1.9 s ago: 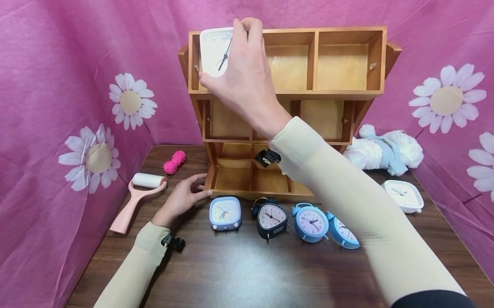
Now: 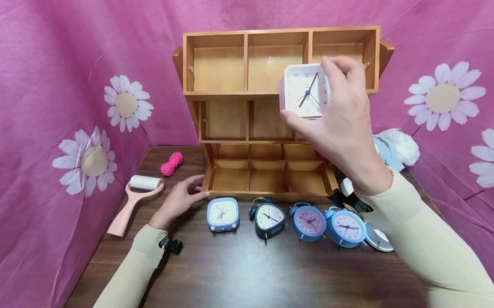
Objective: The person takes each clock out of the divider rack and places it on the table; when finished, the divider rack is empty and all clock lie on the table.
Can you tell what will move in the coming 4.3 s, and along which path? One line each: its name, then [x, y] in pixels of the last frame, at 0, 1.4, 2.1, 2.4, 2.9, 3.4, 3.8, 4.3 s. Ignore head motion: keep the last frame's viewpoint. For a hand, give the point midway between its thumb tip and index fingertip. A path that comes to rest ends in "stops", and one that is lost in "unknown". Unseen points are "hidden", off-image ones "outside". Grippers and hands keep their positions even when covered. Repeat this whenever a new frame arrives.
white square alarm clock: [306, 92] [368, 155] [399, 189] [412, 201] [424, 219] [424, 226] [419, 229] [417, 229]
right hand: [307, 85] [374, 151] [409, 185] [423, 196] [433, 214] [432, 222] [426, 226] [425, 225]

